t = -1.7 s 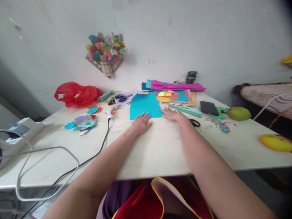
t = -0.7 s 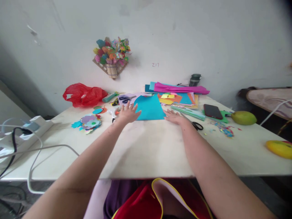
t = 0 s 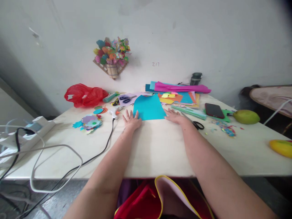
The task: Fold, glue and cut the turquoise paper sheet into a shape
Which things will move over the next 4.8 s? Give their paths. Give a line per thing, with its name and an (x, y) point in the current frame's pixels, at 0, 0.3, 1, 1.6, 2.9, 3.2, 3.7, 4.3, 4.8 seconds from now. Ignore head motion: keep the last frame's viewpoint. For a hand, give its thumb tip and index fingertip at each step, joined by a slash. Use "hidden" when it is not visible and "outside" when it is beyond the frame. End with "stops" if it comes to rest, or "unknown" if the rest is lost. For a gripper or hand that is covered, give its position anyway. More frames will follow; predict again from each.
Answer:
turquoise paper sheet: (149, 108) (149, 108) (148, 108) (148, 107) (147, 106) (145, 108) (152, 113) (151, 107) (148, 109)
left hand: (141, 119)/(138, 112) (133, 118)/(130, 111) (137, 117)/(129, 118) (135, 112)/(132, 112) (136, 112)/(135, 111) (132, 112)/(131, 111) unknown
right hand: (165, 118)/(164, 110) (165, 118)/(164, 110) (165, 117)/(164, 110) (162, 105)/(161, 111) (154, 109)/(152, 111) (154, 106)/(149, 110) (164, 105)/(162, 103) (163, 101)/(163, 97) (162, 115)/(163, 106)

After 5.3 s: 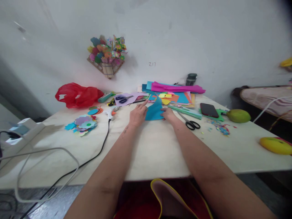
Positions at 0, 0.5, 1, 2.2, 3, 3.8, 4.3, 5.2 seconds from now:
turquoise paper sheet: (153, 111) (143, 107) (143, 108) (143, 105) stops
left hand: (146, 110)/(144, 111) (132, 114)/(130, 116) (132, 112)/(130, 112) (146, 120)/(145, 121) (142, 119)/(144, 119) (146, 121)/(145, 120) stops
right hand: (161, 115)/(159, 110) (159, 112)/(157, 110) (160, 115)/(158, 111) (154, 118)/(152, 118) (155, 118)/(154, 120) (155, 117)/(155, 119) (152, 119)/(151, 120) (150, 119)/(150, 120)

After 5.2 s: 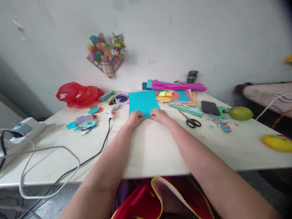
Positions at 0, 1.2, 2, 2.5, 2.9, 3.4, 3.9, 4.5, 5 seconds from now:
left hand: (145, 118)/(144, 119) (144, 118)/(143, 118) (144, 117)/(142, 119) (144, 117)/(141, 118) (144, 117)/(139, 119) (147, 113)/(148, 111) (144, 116)/(146, 114) stops
right hand: (151, 117)/(150, 118) (148, 117)/(149, 117) (148, 117)/(150, 118) (147, 117)/(150, 119) (146, 117)/(150, 118) (147, 116)/(150, 118) (148, 118)/(152, 119) (152, 117)/(155, 119) (155, 117)/(158, 117)

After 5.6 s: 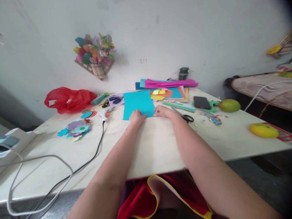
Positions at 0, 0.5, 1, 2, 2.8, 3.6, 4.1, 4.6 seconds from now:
left hand: (146, 115)/(141, 115) (149, 114)/(141, 115) (149, 115)/(141, 114) (150, 115)/(141, 112) (134, 120)/(131, 120) (131, 120)/(129, 121) (130, 121)/(127, 122) (128, 121)/(126, 121)
right hand: (154, 117)/(155, 114) (155, 116)/(157, 113) (156, 115)/(158, 113) (150, 112)/(148, 113) (151, 115)/(149, 114) (138, 118)/(140, 119) stops

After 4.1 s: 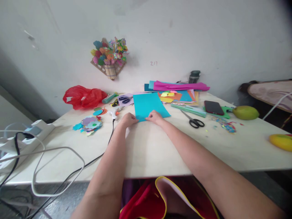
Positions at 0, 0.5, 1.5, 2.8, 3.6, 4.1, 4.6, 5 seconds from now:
left hand: (138, 121)/(136, 122) (136, 120)/(134, 121) (140, 120)/(136, 114) (158, 122)/(155, 116) (147, 120)/(142, 115) (138, 114)/(133, 111) (142, 118)/(135, 118) (140, 115)/(135, 113)
right hand: (145, 119)/(149, 119) (144, 120)/(148, 119) (144, 119)/(148, 119) (156, 114)/(158, 109) unknown

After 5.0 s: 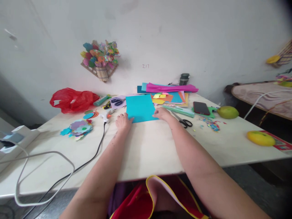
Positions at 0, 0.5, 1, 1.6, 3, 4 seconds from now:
turquoise paper sheet: (141, 108) (140, 108) (139, 107) (140, 107) (153, 112) (156, 114)
left hand: (133, 118)/(128, 116) (132, 112)/(131, 117) (142, 117)/(143, 118) (138, 115)/(139, 117) (138, 115)/(135, 114) (135, 121)/(133, 120)
right hand: (153, 117)/(155, 115) (155, 118)/(152, 119) (153, 117)/(152, 118) (146, 118)/(147, 119) (169, 108)/(178, 101) (140, 120)/(140, 116)

